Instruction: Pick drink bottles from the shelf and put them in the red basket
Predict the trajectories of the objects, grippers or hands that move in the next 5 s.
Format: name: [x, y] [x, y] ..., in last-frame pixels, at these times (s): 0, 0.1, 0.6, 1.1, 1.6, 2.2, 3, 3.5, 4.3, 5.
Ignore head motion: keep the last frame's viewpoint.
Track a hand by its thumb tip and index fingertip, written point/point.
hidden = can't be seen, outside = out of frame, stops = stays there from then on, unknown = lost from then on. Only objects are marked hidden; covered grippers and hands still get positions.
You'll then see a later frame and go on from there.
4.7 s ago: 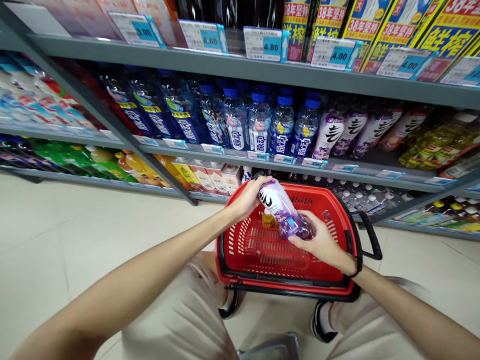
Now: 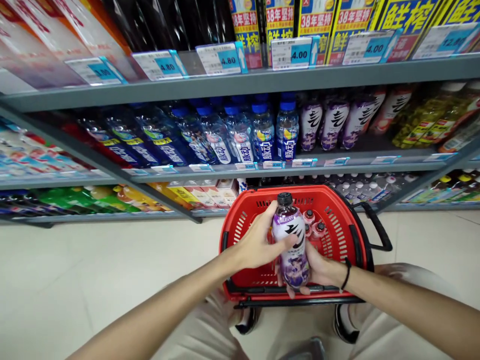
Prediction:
right hand: [290, 235]/[270, 269] [289, 237]/[275, 282] [295, 242]/[273, 277] [294, 242]/[276, 271] [292, 243]/[278, 274] [294, 242]/[278, 277] [296, 243]/[273, 274] [296, 243]/[273, 272] [295, 242]/[276, 278] [297, 239]/[275, 267]

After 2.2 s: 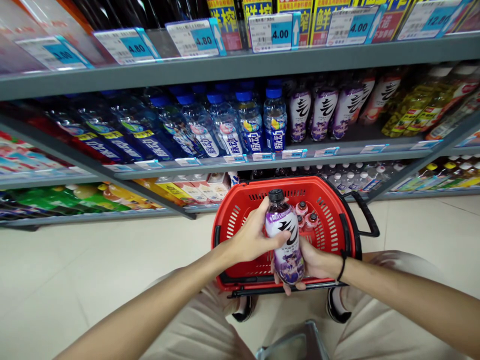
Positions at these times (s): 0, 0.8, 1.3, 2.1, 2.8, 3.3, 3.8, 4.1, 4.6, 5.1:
purple and white drink bottle: [284, 239] [284, 239] [285, 239] [285, 239] [281, 232] [270, 224] [269, 218] [260, 216] [255, 231] [255, 226]
left hand: [287, 233]/[285, 199] [287, 235]/[286, 200] [287, 235]/[286, 199] [288, 236]/[286, 200] [285, 221]/[283, 196] [271, 198]/[272, 195] [260, 189]/[255, 205] [259, 194]/[248, 204] [263, 226]/[254, 222] [265, 226]/[258, 226]
right hand: [285, 233]/[269, 266] [286, 233]/[264, 264] [287, 233]/[264, 262] [286, 232]/[267, 267] [287, 229]/[266, 257] [282, 226]/[267, 234] [270, 247]/[273, 225] [303, 244]/[297, 228] [312, 233]/[311, 227] [317, 228]/[315, 223]

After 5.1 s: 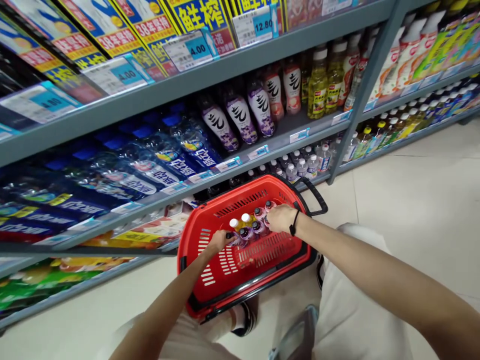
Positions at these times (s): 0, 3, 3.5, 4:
purple and white drink bottle: [233, 239] hidden [202, 251] hidden
purple and white drink bottle: [260, 107] [226, 228] [218, 235] [229, 243]
left hand: [239, 236]/[233, 239] [202, 232]/[212, 211] [183, 222]/[193, 212] [209, 249]/[205, 227]
right hand: [271, 226]/[272, 221] [211, 250]/[217, 224] [219, 229]/[210, 244] [234, 229]/[213, 261]

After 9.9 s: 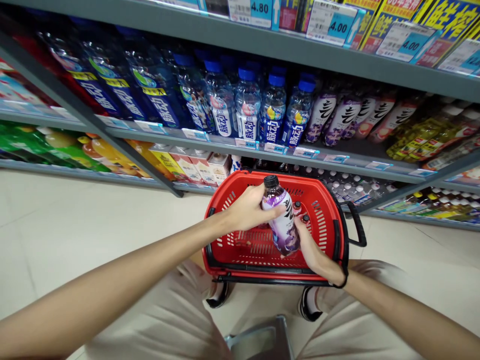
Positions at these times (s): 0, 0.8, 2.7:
purple and white drink bottle: [281, 216] [263, 203] [269, 204]
left hand: [285, 207]/[278, 199] [261, 177]/[261, 178] [255, 165]/[261, 177]
right hand: [293, 218]/[281, 214] [276, 240]/[268, 239] [287, 227]/[278, 226]

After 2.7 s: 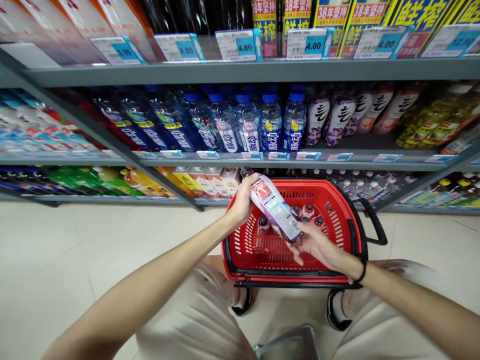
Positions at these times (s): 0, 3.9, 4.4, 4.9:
purple and white drink bottle: [275, 208] [321, 238] stops
purple and white drink bottle: [339, 120] [361, 115] [378, 121] [341, 193]
left hand: [257, 174]/[266, 184] [346, 121]/[339, 105] [356, 133]/[355, 105] [357, 196]/[333, 158]
right hand: [293, 228]/[287, 229] [330, 227]/[324, 220] [328, 223]/[323, 219] [325, 187]/[304, 203]

